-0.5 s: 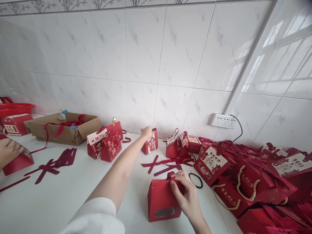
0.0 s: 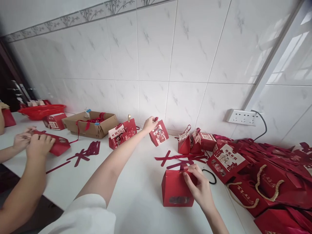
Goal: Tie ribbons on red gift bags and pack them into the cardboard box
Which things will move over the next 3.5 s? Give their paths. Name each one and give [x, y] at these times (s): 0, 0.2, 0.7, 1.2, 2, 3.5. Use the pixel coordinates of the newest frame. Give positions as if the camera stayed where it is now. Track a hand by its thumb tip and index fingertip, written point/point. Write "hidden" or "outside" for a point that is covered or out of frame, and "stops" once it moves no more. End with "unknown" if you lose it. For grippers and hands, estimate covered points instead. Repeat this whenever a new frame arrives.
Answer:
plain red gift bag with window: [178, 189] [178, 189] [178, 190] [178, 191] [178, 189] [174, 178]
red gift bag with couple illustration: [159, 133] [151, 135] [119, 160] [105, 154] [102, 150] [102, 150]
red floral gift bag with gold characters: [129, 135] [129, 135] [129, 135] [129, 135] [128, 142] [145, 155]
left hand: [159, 120]/[157, 120] [151, 121]/[150, 122] [121, 139]/[121, 138] [103, 138]/[104, 134] [131, 129]/[129, 128] [169, 160]/[168, 161]
right hand: [184, 171]/[182, 173] [184, 172]/[182, 174] [184, 174]/[183, 175] [184, 174]/[184, 176] [184, 173]/[183, 174] [171, 181]/[178, 164]

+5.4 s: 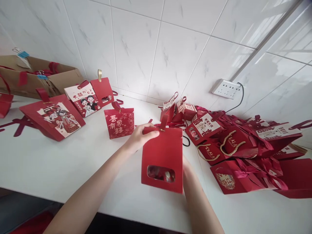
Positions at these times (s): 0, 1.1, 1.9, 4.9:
plain red gift bag with window: [162, 159] [158, 149] [157, 149] [164, 164]
left hand: [159, 131]/[156, 135] [161, 135]/[161, 135] [161, 136]/[160, 137] [156, 141]/[146, 148]
right hand: [166, 137]/[164, 136] [169, 137]/[167, 136] [168, 137]/[166, 137] [190, 148]/[179, 149]

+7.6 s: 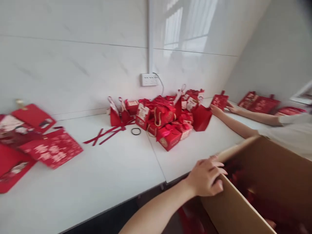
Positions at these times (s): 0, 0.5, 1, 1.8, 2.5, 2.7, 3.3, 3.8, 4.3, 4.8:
red floral gift bag with gold characters: [55, 149] [55, 149] [55, 149] [78, 148] [89, 160] stops
left hand: [221, 184]/[226, 174] [163, 177]/[166, 177] [108, 161]/[113, 161] [82, 162]/[83, 162] [76, 145]/[79, 145] [76, 146]/[79, 147] [75, 145]/[79, 150] [78, 148]/[81, 149] stops

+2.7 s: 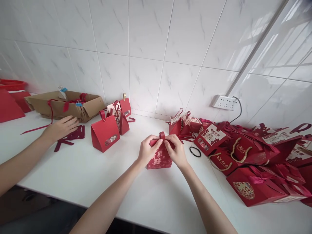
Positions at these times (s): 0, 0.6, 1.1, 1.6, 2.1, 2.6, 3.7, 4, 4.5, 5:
red floral gift bag with gold characters: [159, 156] [159, 156] [159, 156] [159, 157] [160, 156] [159, 156] [158, 150] [159, 154] [163, 151] [163, 153]
left hand: [161, 140]/[161, 142] [161, 139]/[160, 144] [162, 142]/[161, 144] [162, 142]/[160, 145] [161, 142]/[161, 144] [161, 142]/[161, 144] [156, 139]/[157, 141] [154, 141]/[162, 143] [158, 144]/[160, 141] [155, 141]/[152, 133]
right hand: [166, 141]/[162, 141] [166, 142]/[161, 140] [167, 142]/[162, 141] [167, 142]/[162, 141] [167, 142]/[162, 141] [167, 143]/[163, 141] [158, 153]/[164, 142] [157, 155]/[163, 141] [166, 151]/[166, 143] [170, 152]/[167, 146]

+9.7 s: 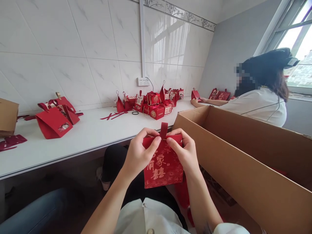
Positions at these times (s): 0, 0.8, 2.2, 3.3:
red floral gift bag with gold characters: [163, 162] [152, 152] [154, 121] [174, 127]
left hand: [160, 137]/[159, 137] [150, 132]/[149, 134] [153, 110]/[155, 113] [168, 126]/[177, 134]
right hand: [167, 137]/[169, 139] [156, 131]/[158, 134] [159, 111]/[162, 114] [176, 117]/[175, 117]

